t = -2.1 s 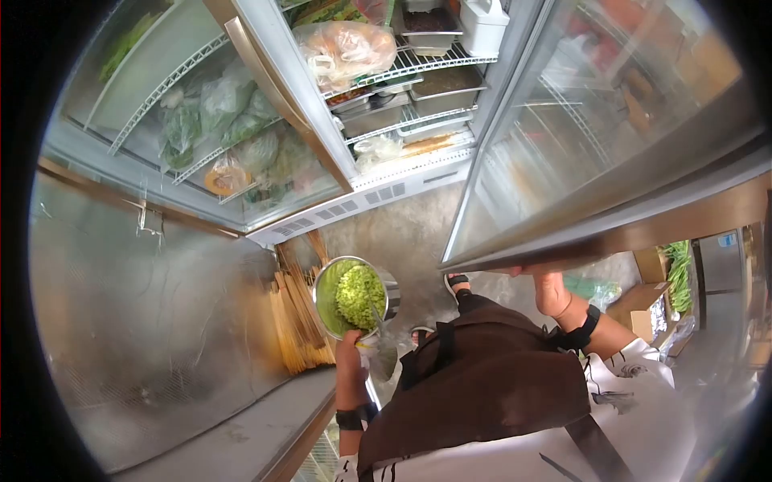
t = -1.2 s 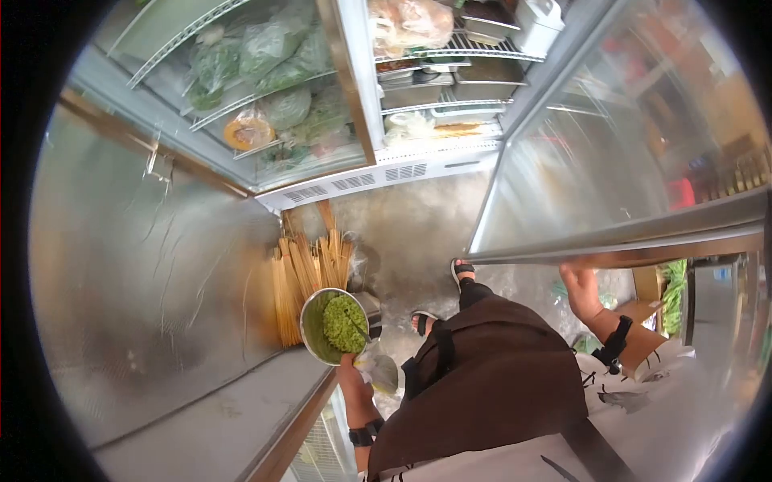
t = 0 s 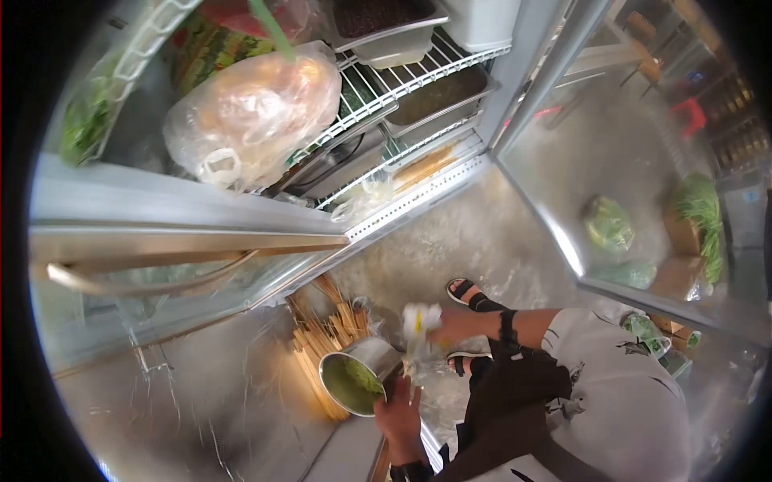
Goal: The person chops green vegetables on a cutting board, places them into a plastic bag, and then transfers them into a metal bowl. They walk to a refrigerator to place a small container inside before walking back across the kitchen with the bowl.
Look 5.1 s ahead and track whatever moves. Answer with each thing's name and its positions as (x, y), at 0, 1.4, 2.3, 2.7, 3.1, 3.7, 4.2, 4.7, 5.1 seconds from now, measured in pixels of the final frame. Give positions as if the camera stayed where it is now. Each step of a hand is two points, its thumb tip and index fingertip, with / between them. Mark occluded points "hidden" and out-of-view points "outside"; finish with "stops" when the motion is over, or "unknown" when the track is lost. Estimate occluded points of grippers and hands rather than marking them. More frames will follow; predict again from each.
metal bowl of chopped green vegetables: (358, 377) hidden (358, 446) (358, 453) (363, 461) (369, 479) (383, 465) outside (542, 481)
glass refrigerator door: (633, 181) (633, 181) (633, 181) (671, 178) (663, 166) (255, 119) hidden hidden hidden
small clear plastic bag with yellow and white top: (419, 331) hidden (411, 170) (411, 170) (411, 170) hidden hidden hidden hidden

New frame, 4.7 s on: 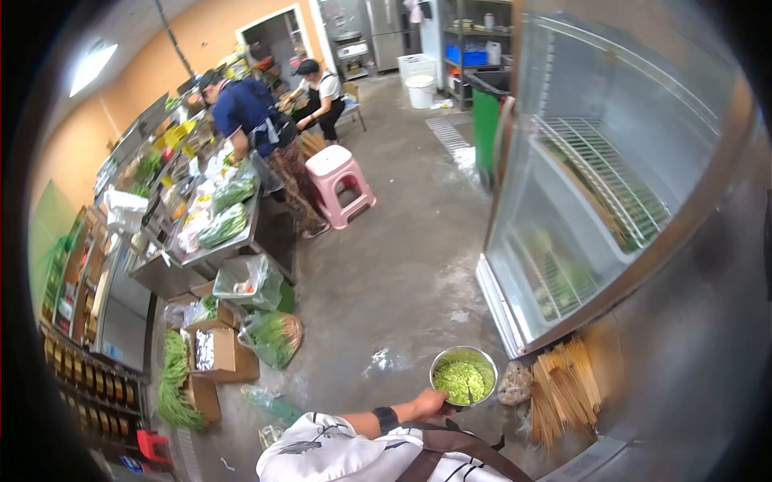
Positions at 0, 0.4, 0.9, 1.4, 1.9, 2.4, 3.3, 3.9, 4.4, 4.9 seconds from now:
metal bowl of chopped green vegetables: (463, 377) (360, 352) (273, 450) outside outside outside hidden hidden outside (180, 474)
left hand: (447, 393)/(452, 399) (353, 371)/(362, 372) (288, 463)/(295, 456) outside outside outside unknown
right hand: (552, 406)/(549, 405) (500, 427)/(498, 430) (504, 335)/(504, 339) (306, 408)/(311, 406) (252, 406)/(259, 404) (200, 454)/(204, 451) (172, 474)/(172, 476) unknown

